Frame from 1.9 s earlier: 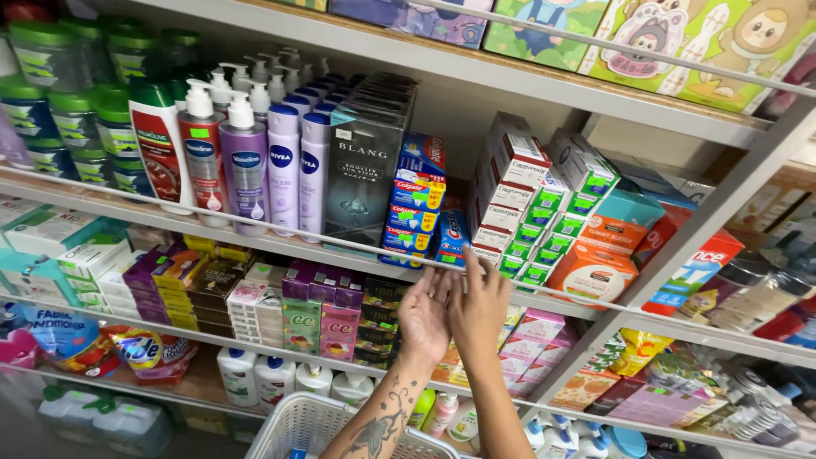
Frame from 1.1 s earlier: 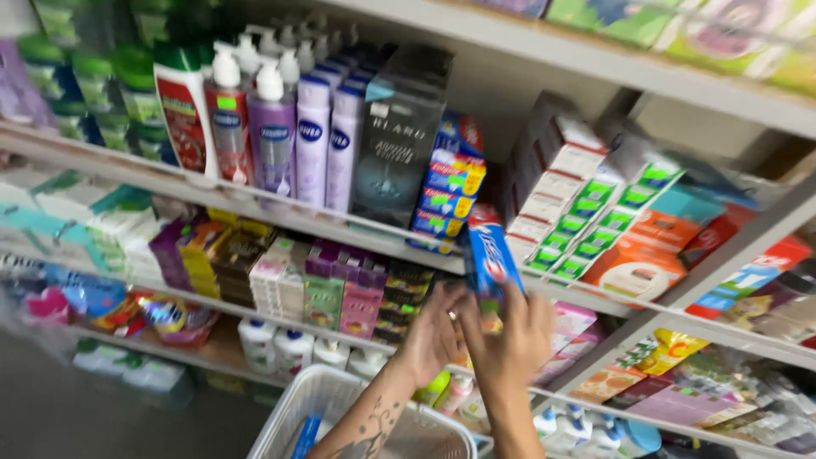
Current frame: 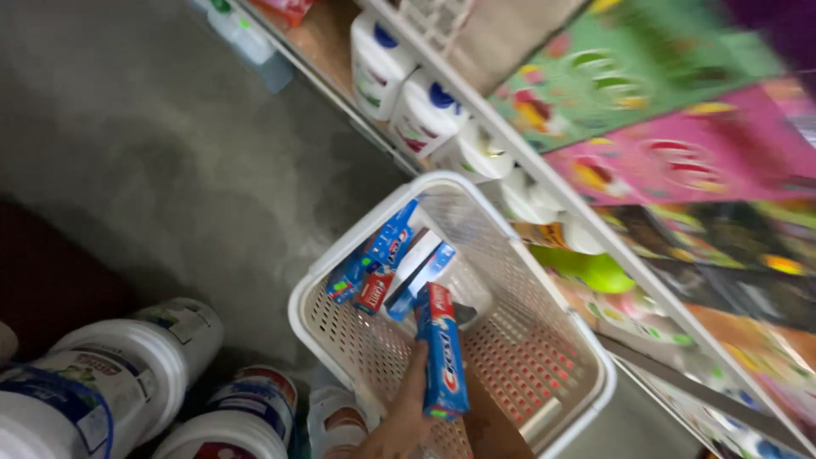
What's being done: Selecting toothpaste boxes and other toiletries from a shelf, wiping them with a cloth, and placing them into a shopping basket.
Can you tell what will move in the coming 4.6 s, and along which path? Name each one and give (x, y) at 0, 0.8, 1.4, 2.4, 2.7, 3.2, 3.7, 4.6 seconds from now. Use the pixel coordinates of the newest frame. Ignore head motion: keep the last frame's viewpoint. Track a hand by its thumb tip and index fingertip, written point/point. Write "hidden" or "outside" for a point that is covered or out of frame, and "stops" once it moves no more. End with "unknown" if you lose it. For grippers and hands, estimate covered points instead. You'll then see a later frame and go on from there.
blue and red Crest toothpaste box: (440, 352) (444, 330) outside outside outside outside (675, 450) outside
grey wiping cloth: (463, 314) (427, 367) (546, 323) (627, 344) (671, 352) (710, 355) (537, 403) (519, 383)
left hand: (416, 343)/(441, 341) (411, 351)/(445, 356) (524, 453)/(534, 402) outside/(643, 428) outside outside (691, 438)/(682, 409) outside
right hand: (430, 327)/(431, 320) (460, 420)/(476, 385) outside outside outside outside outside outside

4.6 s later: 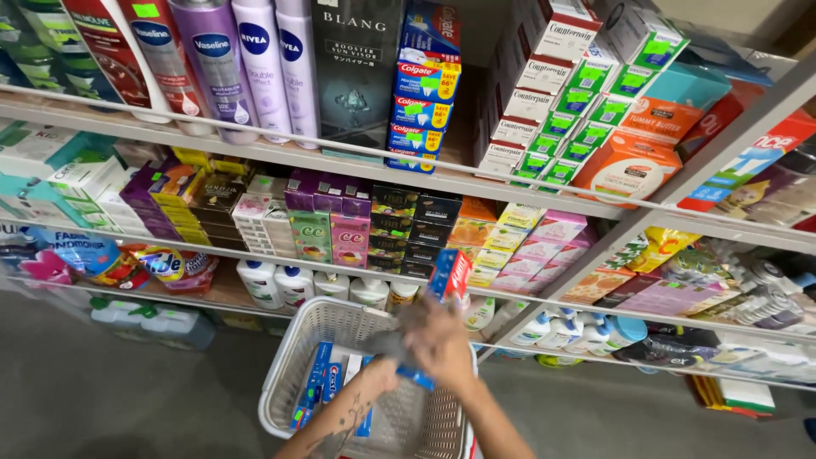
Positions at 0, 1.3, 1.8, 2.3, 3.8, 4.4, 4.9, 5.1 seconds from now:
blue and red Crest toothpaste box: (436, 312) (428, 306) (458, 262) (481, 216) (472, 137) stops
grey wiping cloth: (393, 344) (398, 319) (441, 384) (470, 342) (459, 242) (458, 241) (444, 254) (443, 254)
left hand: (413, 321)/(433, 321) (408, 313)/(429, 318) (454, 289)/(443, 244) (474, 227)/(475, 205) (463, 161)/(464, 134) (462, 180)/(463, 154) (454, 186)/(463, 153) (454, 186)/(464, 156)
right hand: (411, 333)/(410, 311) (426, 345)/(417, 323) (458, 349)/(471, 304) (500, 290)/(485, 267) (460, 214)/(493, 168) (472, 222)/(477, 194) (453, 229)/(464, 187) (451, 232)/(464, 188)

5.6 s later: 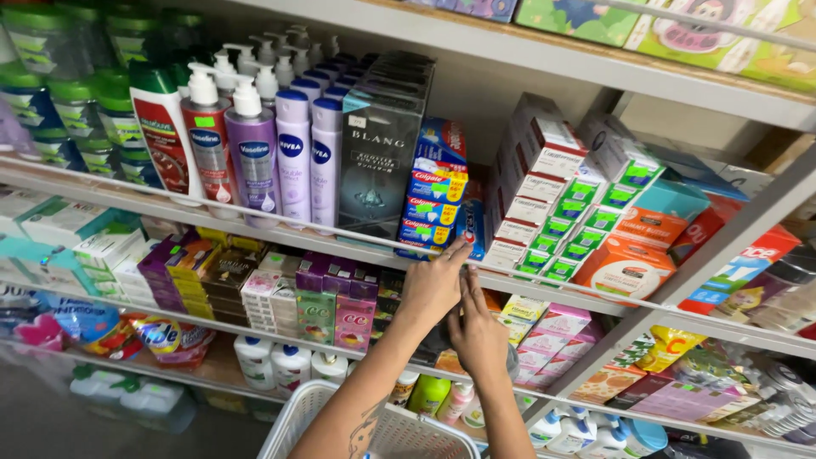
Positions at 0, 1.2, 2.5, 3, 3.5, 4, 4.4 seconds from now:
blue and red Crest toothpaste box: hidden outside (435, 372) (448, 442) (447, 449) (447, 398) (448, 437)
grey wiping cloth: (441, 342) outside (415, 414) (482, 375) (481, 390) outside (489, 394)
left hand: (460, 274)/(468, 245) outside (415, 420)/(423, 408) (445, 415)/(459, 436) (449, 420)/(463, 448) (428, 411)/(442, 408) (440, 414)/(453, 412)
right hand: (454, 311)/(465, 275) outside (418, 435)/(415, 409) (497, 362)/(501, 345) (498, 391)/(508, 367) (432, 444)/(447, 405) (505, 393)/(513, 373)

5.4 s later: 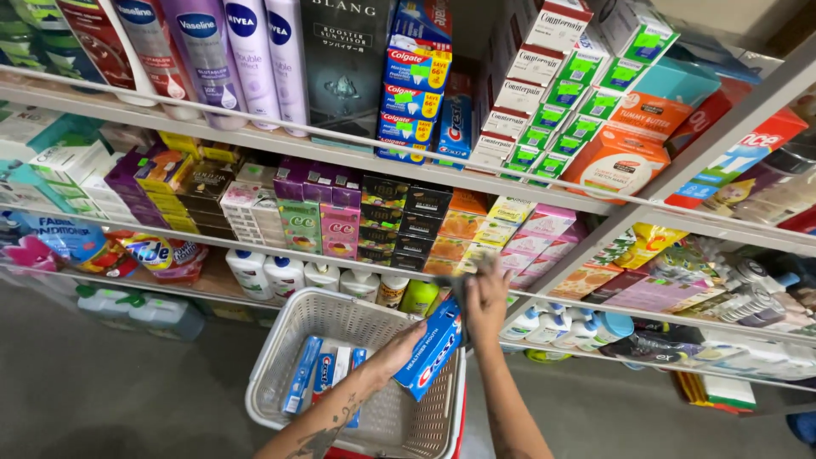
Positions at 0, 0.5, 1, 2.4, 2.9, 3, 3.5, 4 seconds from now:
blue and red Crest toothpaste box: (432, 346) (428, 308) (439, 307) (464, 159) (457, 127) (457, 121) (458, 108) (456, 101)
grey wiping cloth: (459, 296) (401, 340) (457, 400) (454, 282) (454, 242) (454, 234) (450, 216) (451, 221)
left hand: (423, 324)/(440, 327) (420, 306)/(447, 313) (428, 329)/(427, 291) (455, 227)/(439, 174) (444, 176)/(438, 152) (444, 169)/(439, 145) (444, 154)/(437, 137) (433, 154)/(451, 119)
right hand: (471, 281)/(468, 277) (418, 342)/(418, 324) (496, 384)/(462, 335) (471, 224)/(477, 205) (473, 189)/(484, 173) (471, 182)/(482, 169) (470, 162)/(480, 160) (470, 174)/(474, 135)

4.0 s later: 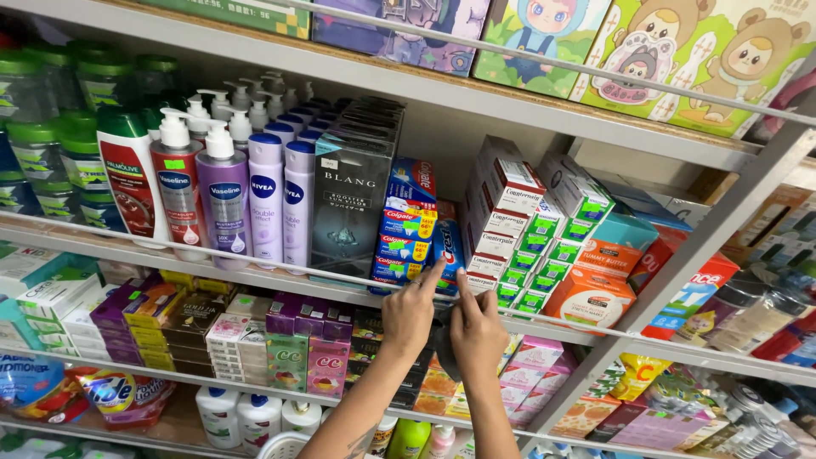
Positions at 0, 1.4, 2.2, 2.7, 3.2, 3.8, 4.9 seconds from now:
blue and red Crest toothpaste box: (446, 247) (449, 247) hidden hidden (433, 265) stops
grey wiping cloth: (445, 349) (447, 357) outside outside outside (359, 422) (409, 395)
left hand: (426, 286)/(441, 257) (430, 317)/(440, 278) outside outside outside outside (396, 442)/outside
right hand: (460, 305)/(461, 272) (456, 306)/(461, 272) outside outside outside (356, 445)/(355, 420) (425, 401)/(423, 382)

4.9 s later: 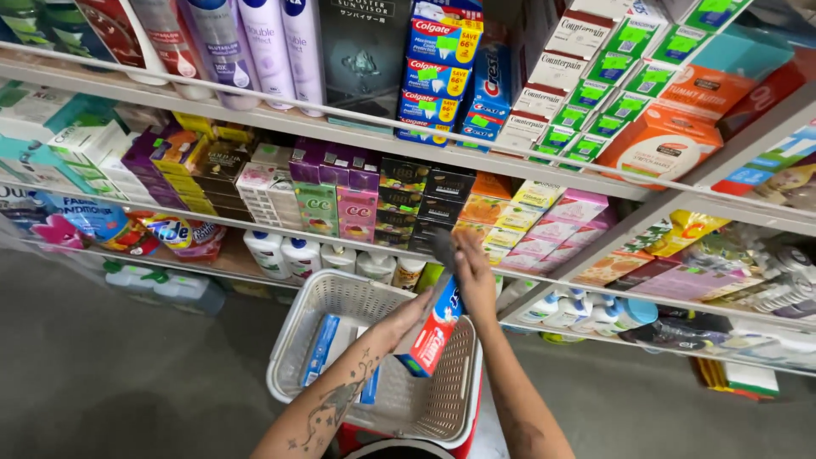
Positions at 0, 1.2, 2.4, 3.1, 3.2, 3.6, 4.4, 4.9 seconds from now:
blue and red Crest toothpaste box: (435, 326) (428, 347) (411, 301) (440, 328) (434, 320) (435, 340) (433, 332) (429, 320)
grey wiping cloth: (445, 250) (460, 282) (382, 324) (469, 259) (468, 270) (450, 256) (402, 314) (401, 323)
left hand: (430, 290)/(448, 308) (432, 302)/(450, 314) (405, 294)/(426, 301) (427, 302)/(441, 304) (420, 297)/(436, 299) (431, 305)/(446, 302) (421, 306)/(438, 310) (416, 300)/(444, 318)
right hand: (461, 256)/(460, 239) (467, 281)/(483, 260) (405, 346)/(401, 320) (495, 267)/(479, 268) (461, 298)/(464, 286) (459, 275)/(468, 259) (428, 314)/(429, 304) (420, 338)/(422, 318)

